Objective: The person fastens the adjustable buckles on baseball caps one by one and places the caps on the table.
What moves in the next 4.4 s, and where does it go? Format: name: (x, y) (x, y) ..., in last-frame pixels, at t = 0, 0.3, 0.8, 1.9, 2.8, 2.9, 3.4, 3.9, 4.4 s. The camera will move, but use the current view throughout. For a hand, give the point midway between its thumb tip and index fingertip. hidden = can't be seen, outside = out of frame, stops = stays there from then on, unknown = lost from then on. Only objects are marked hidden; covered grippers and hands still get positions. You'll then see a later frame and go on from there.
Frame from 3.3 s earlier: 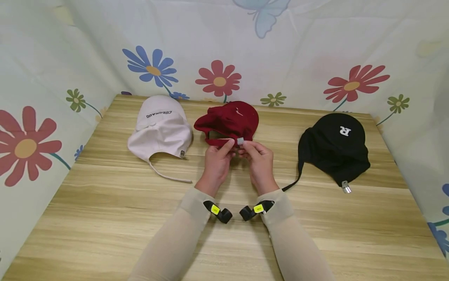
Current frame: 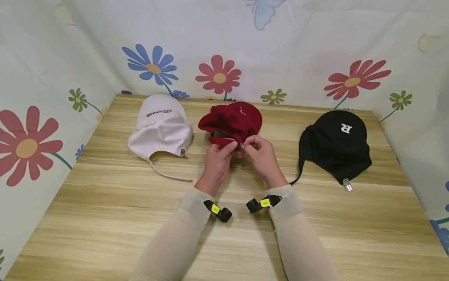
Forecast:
left hand: (231, 141) (229, 140) (229, 140) (223, 137) (220, 137) stops

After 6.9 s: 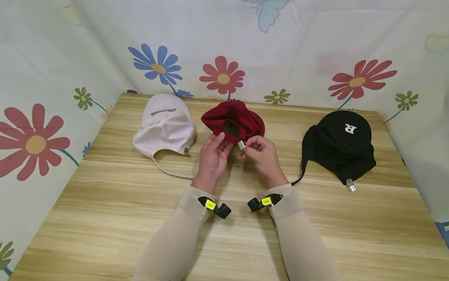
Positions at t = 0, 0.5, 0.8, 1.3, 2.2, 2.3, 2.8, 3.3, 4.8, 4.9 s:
left hand: (219, 133) (223, 135) (223, 135) (224, 136) (223, 136) (223, 136) (225, 137) (227, 139) (224, 138) (219, 136)
right hand: (239, 147) (238, 146) (238, 144) (238, 144) (240, 145) (239, 146) (241, 146) (241, 149) (258, 134) (260, 134)

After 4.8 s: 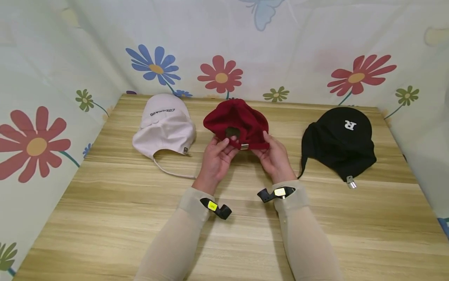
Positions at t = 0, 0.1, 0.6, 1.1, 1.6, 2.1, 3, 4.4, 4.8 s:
left hand: (222, 136) (218, 135) (205, 128) (210, 128) (212, 125) (211, 129) (210, 131) (204, 130) (197, 128)
right hand: (257, 132) (258, 132) (261, 132) (261, 131) (260, 127) (260, 131) (262, 135) (259, 129) (249, 127)

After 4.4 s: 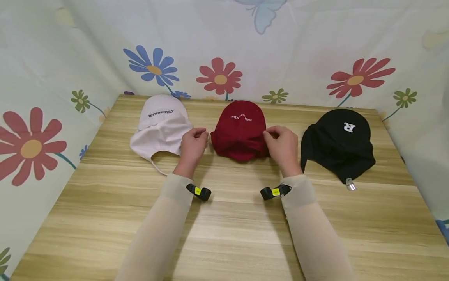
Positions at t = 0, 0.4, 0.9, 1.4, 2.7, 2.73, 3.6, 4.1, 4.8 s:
left hand: (203, 131) (197, 130) (181, 128) (159, 131) (130, 152) (131, 152) (137, 150) (132, 144) (136, 143)
right hand: (259, 131) (249, 129) (223, 135) (205, 146) (188, 148) (188, 147) (183, 138) (176, 136) (179, 135)

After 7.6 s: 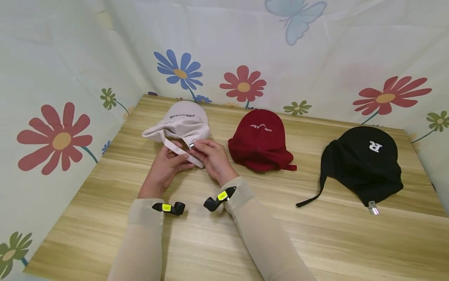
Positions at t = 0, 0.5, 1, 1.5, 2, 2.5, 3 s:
left hand: (182, 151) (175, 146) (179, 145) (177, 144) stops

